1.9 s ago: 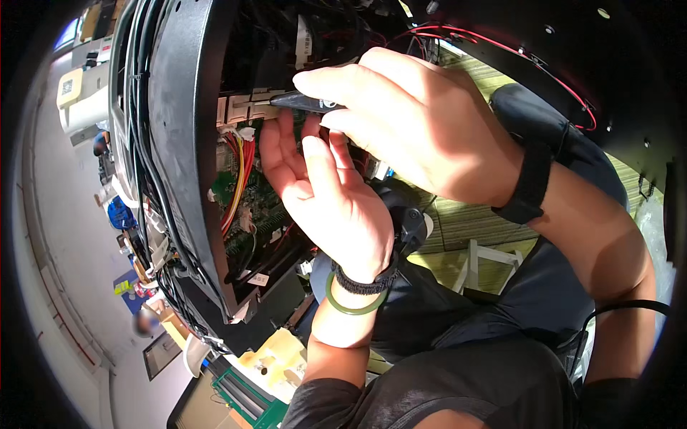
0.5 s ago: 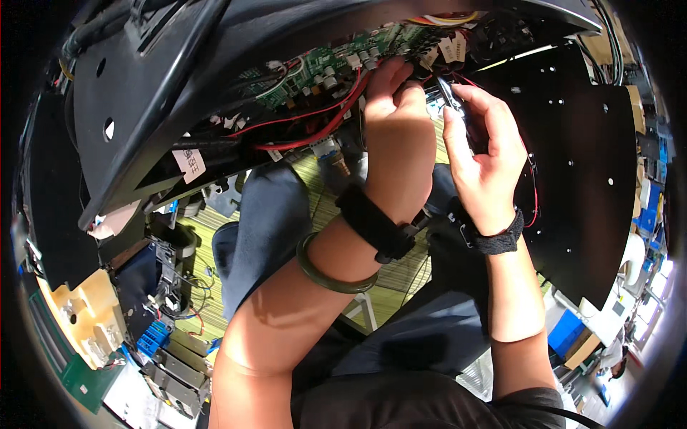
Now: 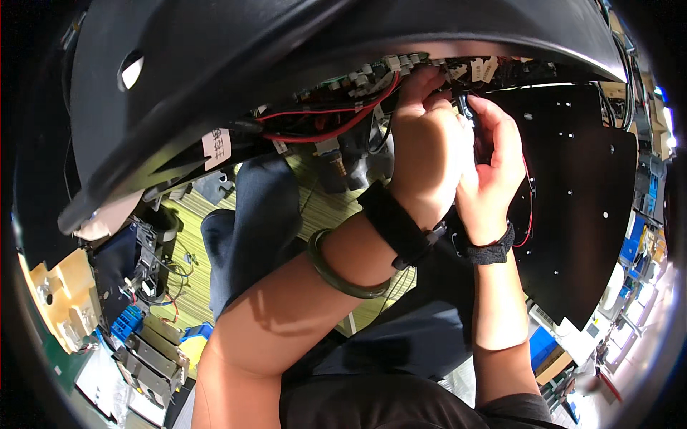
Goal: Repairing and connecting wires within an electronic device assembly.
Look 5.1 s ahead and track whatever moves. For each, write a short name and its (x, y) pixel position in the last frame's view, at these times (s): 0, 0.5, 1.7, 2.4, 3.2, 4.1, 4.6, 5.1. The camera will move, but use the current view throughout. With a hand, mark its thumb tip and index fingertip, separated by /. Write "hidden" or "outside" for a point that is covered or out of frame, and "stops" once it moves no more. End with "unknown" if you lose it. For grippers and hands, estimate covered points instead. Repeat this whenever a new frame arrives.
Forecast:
black pointed hand tool: (464, 107) (465, 106) (473, 106) (475, 107) (473, 102) (477, 102) stops
left hand: (446, 100)/(447, 72) (460, 109)/(462, 88) (454, 97)/(463, 82) (454, 109)/(466, 101) (455, 111)/(456, 93) (459, 111)/(468, 103) (458, 112)/(469, 105) (462, 102)/(470, 91)
right hand: (459, 123)/(470, 102) (460, 119)/(470, 101) (467, 120)/(480, 103) (466, 121)/(481, 104) (465, 120)/(478, 103) (470, 117)/(485, 99) (469, 120)/(484, 103) (473, 118)/(489, 98)

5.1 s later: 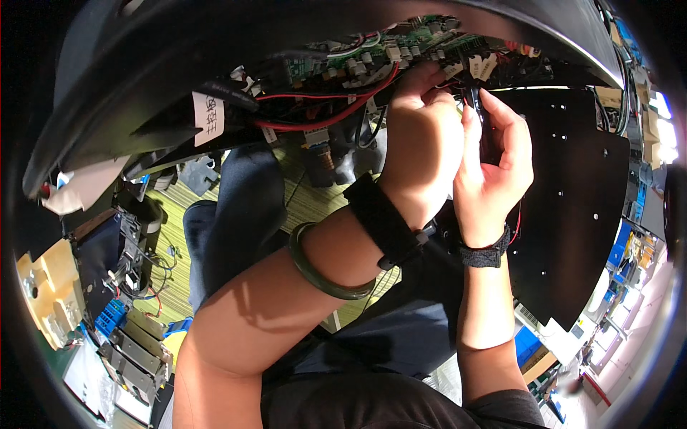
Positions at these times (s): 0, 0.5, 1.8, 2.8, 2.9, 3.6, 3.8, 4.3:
black pointed hand tool: (474, 100) (474, 97) (480, 97) (483, 95) (483, 95) (484, 95) (484, 95) (491, 98)
left hand: (456, 98)/(465, 88) (451, 102)/(461, 96) (447, 101)/(460, 94) (455, 93)/(460, 75) (455, 92)/(460, 74) (457, 95)/(461, 78) (457, 96)/(462, 80) (452, 105)/(461, 105)

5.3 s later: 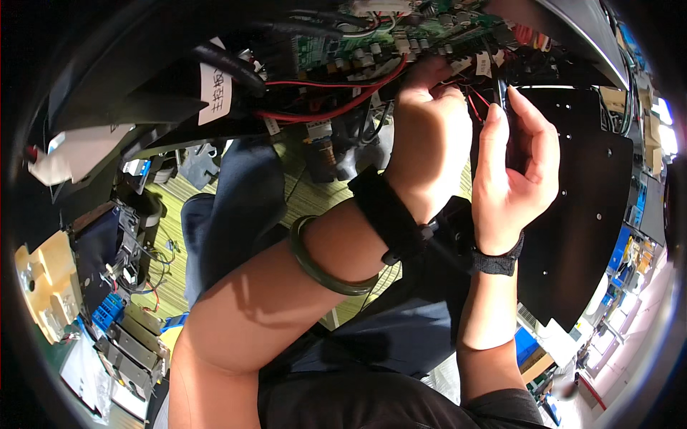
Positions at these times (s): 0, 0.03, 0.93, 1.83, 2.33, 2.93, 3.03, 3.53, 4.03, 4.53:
black pointed hand tool: (501, 95) (501, 96) (505, 97) (480, 103) (472, 102) (477, 106) (471, 104) (469, 97) (452, 100) (444, 94)
left hand: (462, 92)/(465, 71) (464, 91)/(465, 71) (460, 96)/(467, 87) (454, 95)/(459, 96) (440, 99)/(417, 64) (440, 128)/(437, 112) (436, 125)/(432, 113) (435, 115)/(447, 109) (423, 133)/(431, 129) (406, 130)/(425, 118)
right hand: (489, 110)/(507, 93) (490, 110)/(508, 93) (492, 109)/(511, 93) (483, 121)/(490, 99) (471, 119)/(477, 98) (471, 125)/(486, 110) (472, 118)/(480, 99) (468, 113)/(479, 96) (461, 123)/(465, 101) (450, 126)/(460, 101)

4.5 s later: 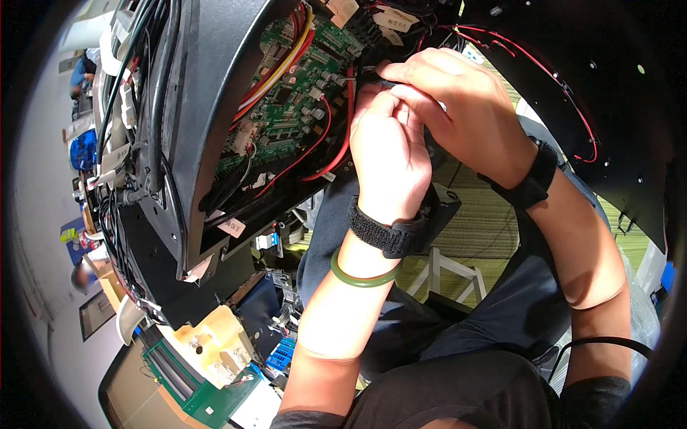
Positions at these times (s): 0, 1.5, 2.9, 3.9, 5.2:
left hand: (406, 119)/(407, 101) (382, 98)/(377, 79) (384, 94)/(368, 68) (384, 93)/(365, 69) (415, 103)/(410, 73)
right hand: (416, 99)/(400, 76) (409, 87)/(401, 68) (406, 91)/(388, 68) (403, 84)/(391, 63) (402, 84)/(391, 63)

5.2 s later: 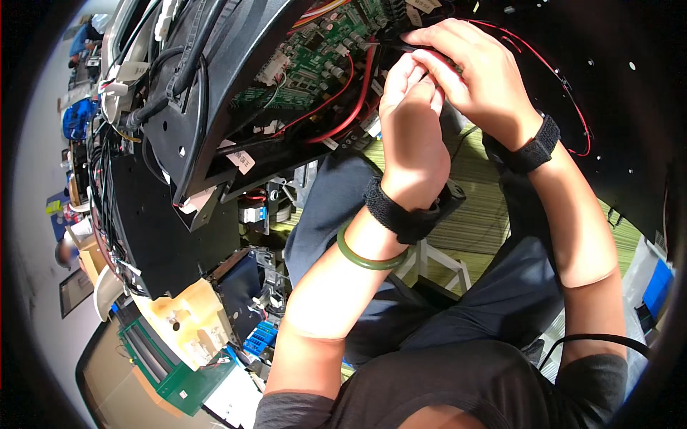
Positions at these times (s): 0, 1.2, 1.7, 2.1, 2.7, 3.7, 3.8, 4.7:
black pointed hand tool: (412, 48) (419, 46) (415, 46) (411, 58) (396, 69) (396, 70) (397, 69) (439, 63)
left hand: (430, 76)/(428, 49) (426, 74)/(406, 52) (429, 74)/(410, 51) (418, 72)/(413, 55) (407, 76)/(408, 71) (412, 76)/(410, 74) (416, 76)/(414, 73) (388, 92)/(390, 87)
right hand: (421, 56)/(413, 37) (425, 52)/(416, 32) (424, 53)/(415, 33) (425, 67)/(413, 47) (414, 75)/(393, 57) (417, 75)/(396, 58) (419, 73)/(399, 56) (440, 71)/(435, 51)

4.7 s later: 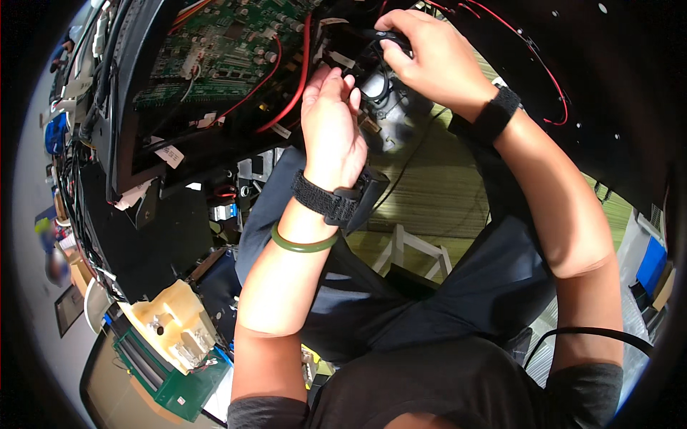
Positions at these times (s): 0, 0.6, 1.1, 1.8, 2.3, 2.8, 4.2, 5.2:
black pointed hand tool: (386, 36) (372, 45) (358, 36) (362, 35) (372, 32) (375, 27) hidden hidden
left hand: (336, 73)/(339, 69) (322, 67)/(317, 57) (311, 69)/(303, 54) (339, 74)/(320, 57) (357, 51)/(325, 47) (312, 80)/(317, 75) (342, 64)/(342, 64) (402, 73)/(393, 76)
right hand: (388, 44)/(382, 25) (379, 51)/(370, 33) (364, 44)/(359, 33) (367, 43)/(363, 29) (372, 39)/(366, 25) (372, 37)/(373, 22) (376, 41)/(368, 24) (370, 48)/(364, 32)

